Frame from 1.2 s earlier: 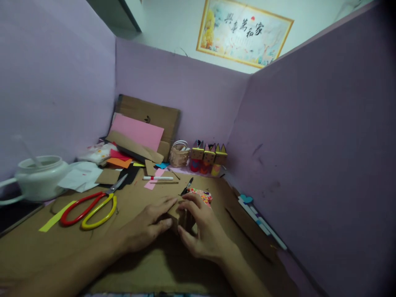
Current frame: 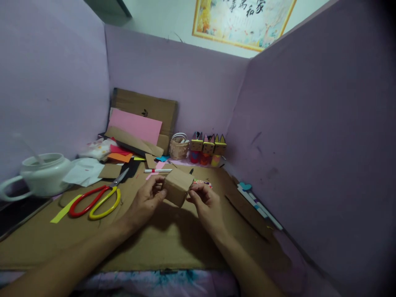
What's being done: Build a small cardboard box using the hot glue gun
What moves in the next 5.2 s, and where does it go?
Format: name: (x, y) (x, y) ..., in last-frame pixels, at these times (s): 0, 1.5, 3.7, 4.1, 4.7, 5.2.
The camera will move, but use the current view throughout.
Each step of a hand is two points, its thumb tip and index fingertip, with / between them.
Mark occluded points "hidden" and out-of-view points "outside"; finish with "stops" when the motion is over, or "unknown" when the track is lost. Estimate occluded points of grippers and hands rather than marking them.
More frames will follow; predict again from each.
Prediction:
small cardboard box: (178, 186) (176, 210) (160, 189) (161, 192) (163, 197) (163, 197)
colorful patterned hot glue gun: (204, 183) (204, 183) (205, 178) (189, 190) (186, 195) (187, 195)
left hand: (168, 189)/(170, 179) (175, 206)/(180, 190) (161, 182)/(160, 178) unknown
right hand: (191, 191)/(191, 190) (179, 206)/(180, 194) (196, 192)/(197, 190) (184, 205)/(181, 199) (185, 207)/(181, 205) (187, 208)/(183, 204)

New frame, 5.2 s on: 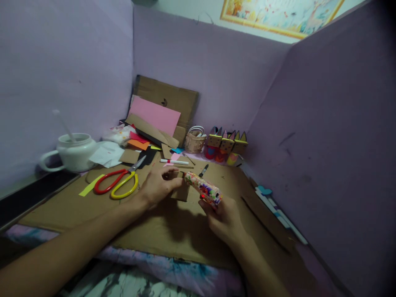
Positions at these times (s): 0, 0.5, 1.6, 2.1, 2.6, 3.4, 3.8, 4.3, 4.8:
small cardboard box: (179, 187) (180, 186) hidden (184, 193) (188, 189) (193, 202) (193, 203) (194, 202) (193, 206)
colorful patterned hot glue gun: (205, 189) (208, 189) (211, 189) (225, 180) (226, 184) (230, 193) stops
right hand: (203, 202)/(199, 197) (205, 200)/(201, 196) (208, 200)/(203, 189) (215, 188)/(216, 185) unknown

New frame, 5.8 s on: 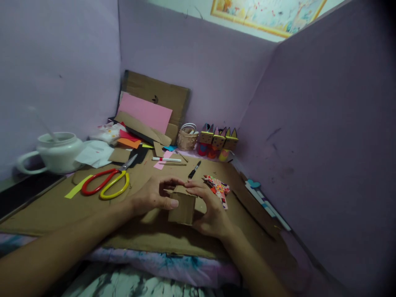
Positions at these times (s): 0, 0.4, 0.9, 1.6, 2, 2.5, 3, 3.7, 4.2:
small cardboard box: (183, 205) (183, 203) (186, 191) (178, 180) (174, 176) (174, 176) (175, 175) (171, 177) (172, 171)
colorful patterned hot glue gun: (218, 187) (218, 187) (218, 187) (212, 187) (216, 170) (205, 174) (203, 176) (199, 179) (201, 179)
left hand: (178, 206)/(185, 185) (179, 207)/(187, 182) (182, 206)/(184, 174) (177, 187)/(173, 165) (176, 179)/(170, 162) (178, 180)/(169, 162) (179, 181)/(170, 164) (177, 184)/(170, 164) (178, 181)/(168, 161)
right hand: (185, 217)/(186, 193) (186, 214)/(188, 190) (187, 211)/(197, 171) (209, 195)/(217, 200) (210, 182)/(207, 186) (204, 187)/(204, 194) (200, 189)/(200, 195) (198, 193)/(193, 190) (199, 194)/(195, 193)

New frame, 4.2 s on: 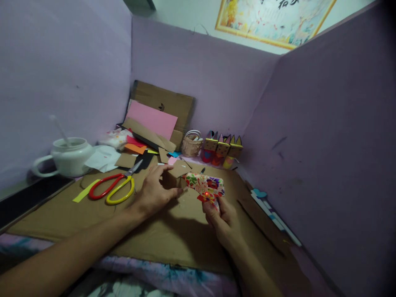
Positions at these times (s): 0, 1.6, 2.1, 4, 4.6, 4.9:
small cardboard box: (178, 178) (179, 177) (182, 185) (187, 195) (189, 190) (192, 188)
colorful patterned hot glue gun: (206, 187) (232, 181) (226, 180) (219, 190) stops
left hand: (183, 188)/(173, 168) (181, 189)/(176, 167) (181, 192)/(180, 171) (187, 192)/(185, 178) (187, 210)/(188, 172) (191, 209)/(191, 175)
right hand: (204, 202)/(200, 201) (223, 196)/(219, 199) (226, 190)/(217, 195) unknown

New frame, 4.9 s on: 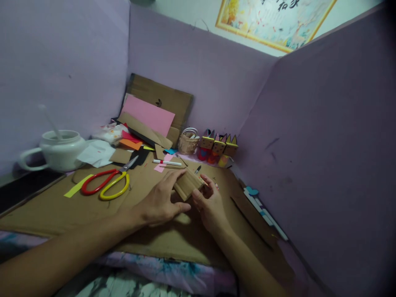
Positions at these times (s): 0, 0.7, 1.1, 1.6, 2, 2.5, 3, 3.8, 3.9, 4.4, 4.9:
small cardboard box: (188, 185) (181, 187) (185, 180) (196, 169) (195, 174) (190, 180) (189, 182) (183, 187) (184, 188) (183, 184) (181, 177)
left hand: (186, 205)/(187, 172) (175, 183)/(191, 178) (180, 176)/(187, 170) (196, 182)/(190, 161) (195, 180)/(191, 166) (184, 189)/(183, 169) (183, 185)/(181, 170) (181, 187)/(177, 173) (181, 189)/(177, 173) (182, 192)/(180, 170) (181, 171)/(181, 165)
right hand: (192, 190)/(201, 176) (213, 180)/(196, 173) (182, 193)/(188, 171) (193, 178)/(201, 159) (191, 182)/(201, 164) (188, 186)/(196, 171) (186, 190)/(196, 171) (179, 192)/(188, 175) (179, 193)/(187, 175) (181, 191)/(190, 173) (184, 184)/(192, 167)

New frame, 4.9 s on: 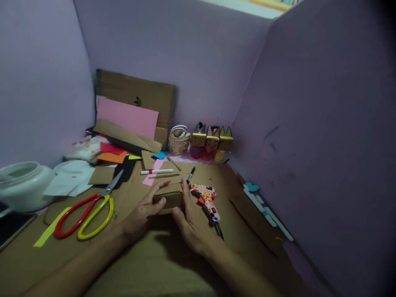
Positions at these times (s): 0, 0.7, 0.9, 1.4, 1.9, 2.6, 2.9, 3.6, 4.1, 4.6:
small cardboard box: (168, 198) (169, 204) (168, 203) (171, 201) (169, 204) (169, 203) (173, 199) (173, 205) (174, 209) (175, 209)
left hand: (166, 194)/(169, 180) (164, 186)/(173, 183) (164, 184)/(177, 183) (162, 185)/(178, 188) (159, 186)/(176, 189) (159, 185)/(175, 187) (163, 183)/(183, 188) (176, 229)/(177, 189) (178, 229)/(178, 194) (177, 230)/(177, 193)
right hand: (172, 208)/(181, 180) (157, 233)/(178, 181) (157, 236)/(180, 177) (175, 211)/(181, 181) (171, 227)/(180, 184) (163, 235)/(179, 182) (161, 220)/(182, 179) (173, 228)/(182, 182) (172, 231)/(178, 191) (174, 233)/(179, 191)

